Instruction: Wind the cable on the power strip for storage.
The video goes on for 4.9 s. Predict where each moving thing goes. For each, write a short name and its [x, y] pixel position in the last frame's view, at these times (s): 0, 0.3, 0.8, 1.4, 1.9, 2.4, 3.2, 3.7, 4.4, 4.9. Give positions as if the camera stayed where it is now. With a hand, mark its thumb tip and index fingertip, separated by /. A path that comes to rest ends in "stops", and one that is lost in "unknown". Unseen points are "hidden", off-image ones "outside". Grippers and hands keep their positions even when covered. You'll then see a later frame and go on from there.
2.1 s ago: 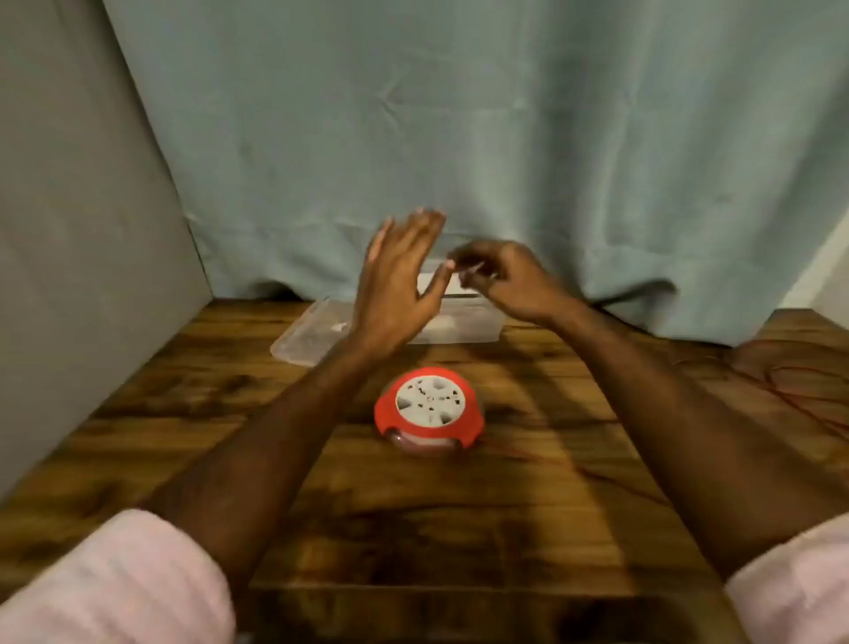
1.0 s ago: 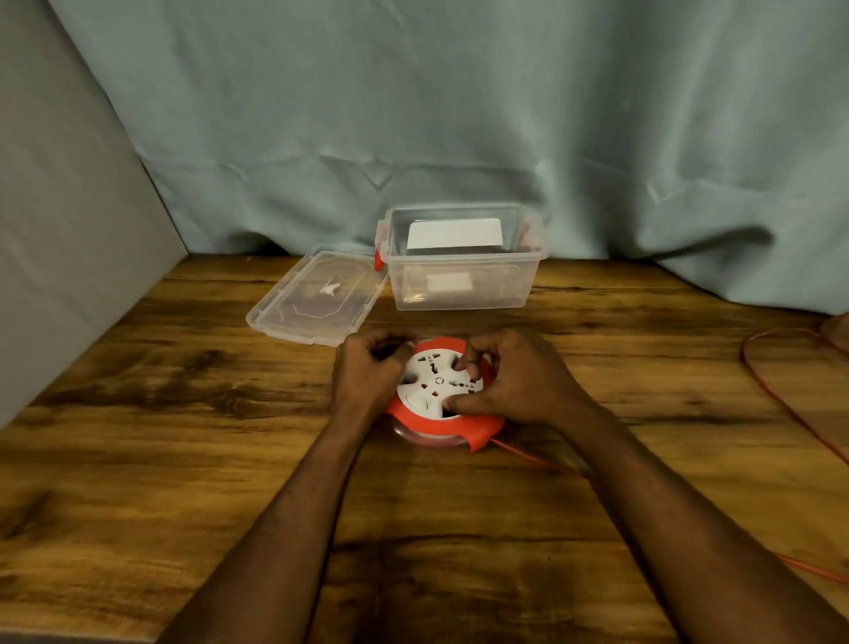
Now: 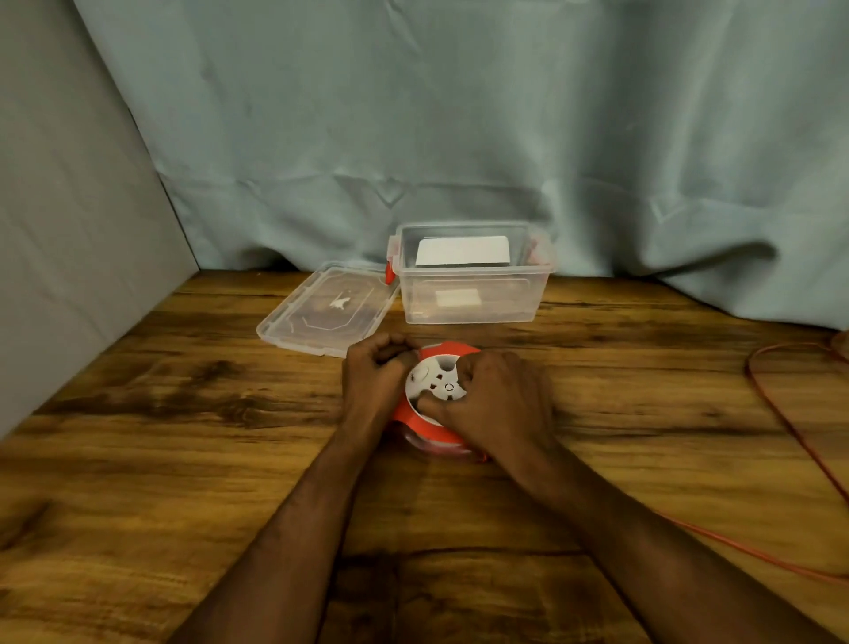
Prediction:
round red and white power strip reel with cable: [447, 397] [452, 384] [457, 374] [460, 377] [468, 384] stops
left hand: [411, 356]/[419, 346] [420, 352]/[424, 327] [419, 335]/[423, 310] [423, 337]/[429, 310] [433, 340]/[441, 313] stops
right hand: [409, 394]/[446, 381] [428, 370]/[468, 376] [473, 388]/[474, 341] [436, 374]/[496, 380] [488, 390]/[457, 317] [459, 395]/[477, 351] [491, 384]/[461, 336] [486, 394]/[462, 323] [451, 382]/[486, 370] [494, 384]/[457, 316]

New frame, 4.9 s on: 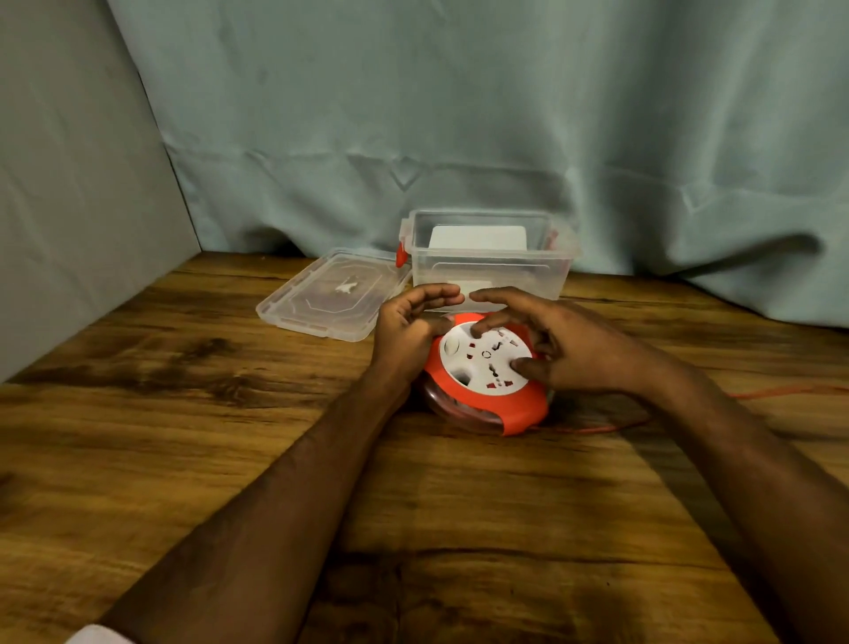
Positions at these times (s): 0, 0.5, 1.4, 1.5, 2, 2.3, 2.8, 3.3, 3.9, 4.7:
right hand: [512, 371]/[475, 294] [509, 379]/[476, 278] [481, 382]/[482, 306] [477, 383]/[483, 322] [463, 364]/[502, 353] [514, 364]/[463, 301] [514, 383]/[476, 272] [501, 387]/[477, 274] [473, 360]/[465, 295] [505, 381]/[477, 290]

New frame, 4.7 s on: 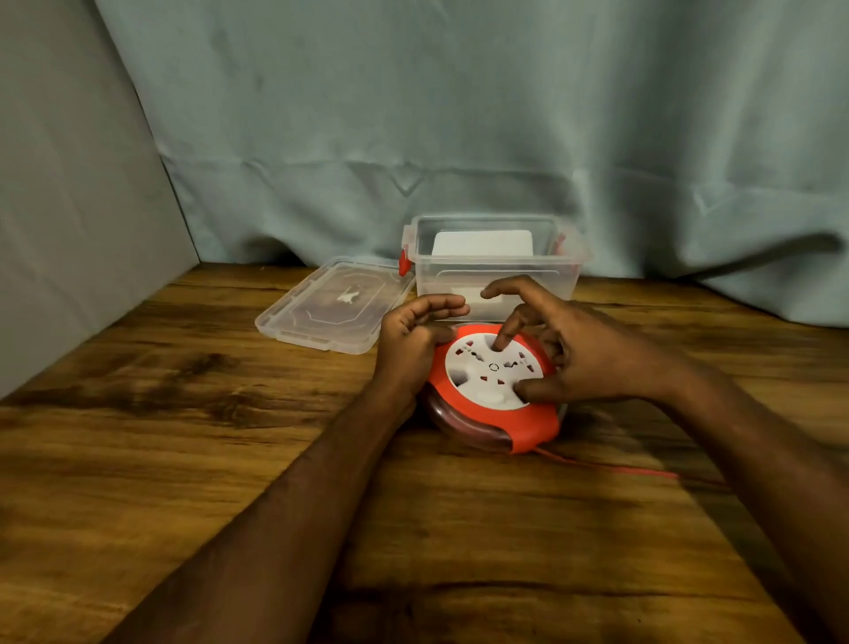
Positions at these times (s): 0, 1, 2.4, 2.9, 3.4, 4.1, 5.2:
round red and white power strip reel with cable: [494, 385] [495, 389] [498, 394] [501, 394] [502, 398] [499, 395] [503, 401]
left hand: [446, 335]/[456, 303] [451, 340]/[470, 306] [453, 341]/[467, 305] [455, 339]/[469, 303] [453, 348]/[474, 307] [449, 343]/[467, 303] [454, 347]/[474, 303]
right hand: [516, 394]/[484, 299] [512, 372]/[492, 330] [481, 398]/[549, 389] [527, 388]/[485, 310] [536, 393]/[491, 286] [510, 412]/[505, 321] [530, 403]/[463, 314]

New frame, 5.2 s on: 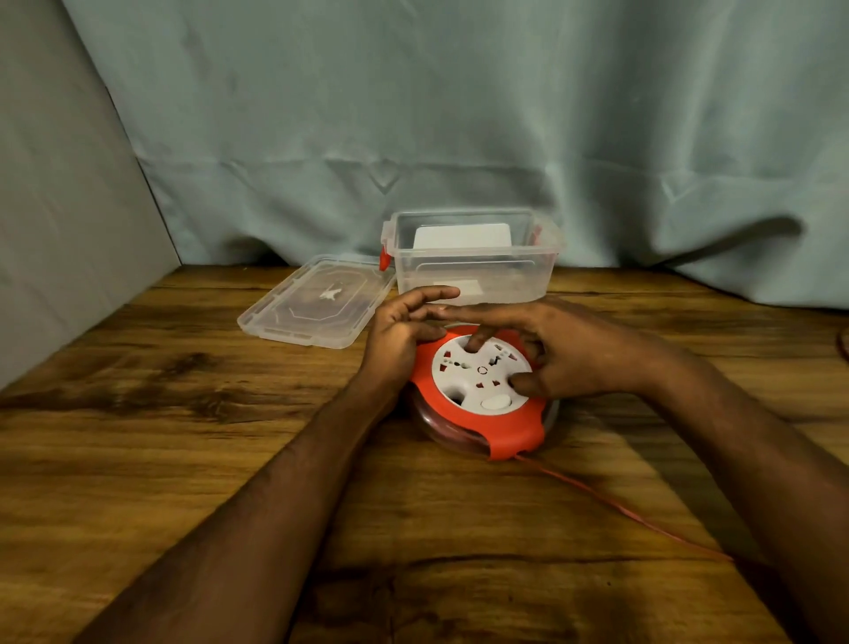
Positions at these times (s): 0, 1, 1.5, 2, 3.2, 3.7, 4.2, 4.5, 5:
right hand: [507, 388]/[439, 304] [464, 375]/[499, 364] [508, 383]/[477, 333] [506, 397]/[470, 312] [504, 372]/[453, 286] [488, 389]/[457, 284] [457, 379]/[497, 357] [491, 359]/[470, 332] [506, 390]/[454, 304]

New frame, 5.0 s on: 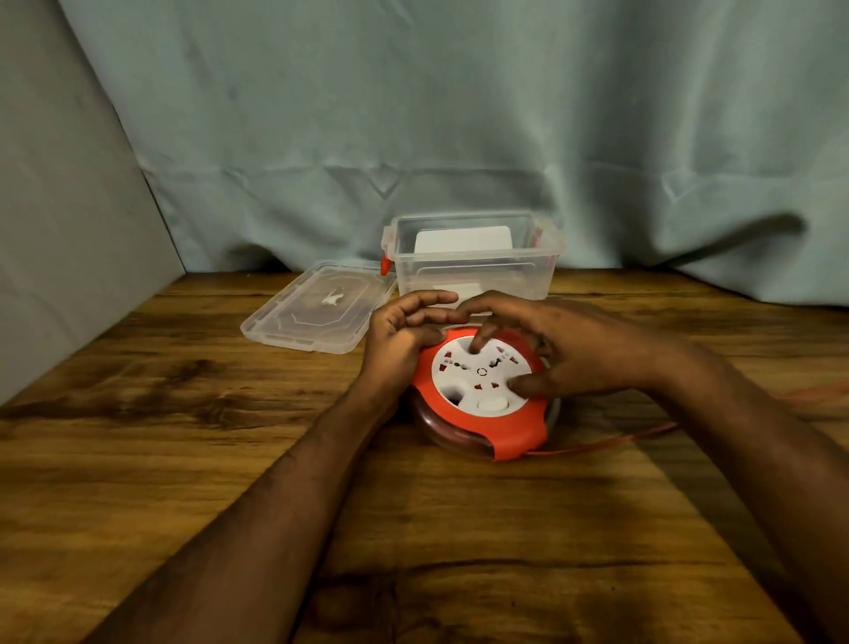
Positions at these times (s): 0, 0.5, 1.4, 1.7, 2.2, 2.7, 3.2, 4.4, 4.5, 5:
right hand: [507, 393]/[454, 308] [481, 402]/[511, 361] [513, 387]/[452, 319] [508, 395]/[453, 291] [477, 401]/[483, 344] [490, 376]/[450, 318] [504, 385]/[449, 279] [513, 377]/[446, 285] [513, 378]/[449, 278] [485, 398]/[465, 306]

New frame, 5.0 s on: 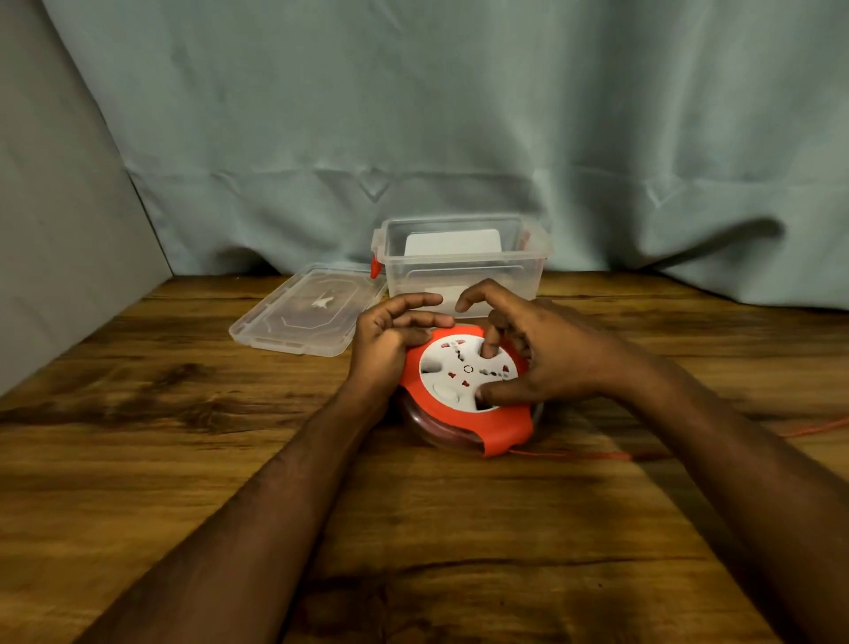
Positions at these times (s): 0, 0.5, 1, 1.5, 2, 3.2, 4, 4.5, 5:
right hand: [475, 400]/[455, 308] [456, 384]/[504, 377] [499, 383]/[444, 340] [482, 402]/[463, 323] [452, 392]/[519, 379] [493, 396]/[463, 320] [452, 388]/[502, 374] [498, 382]/[459, 336] [493, 394]/[486, 325]

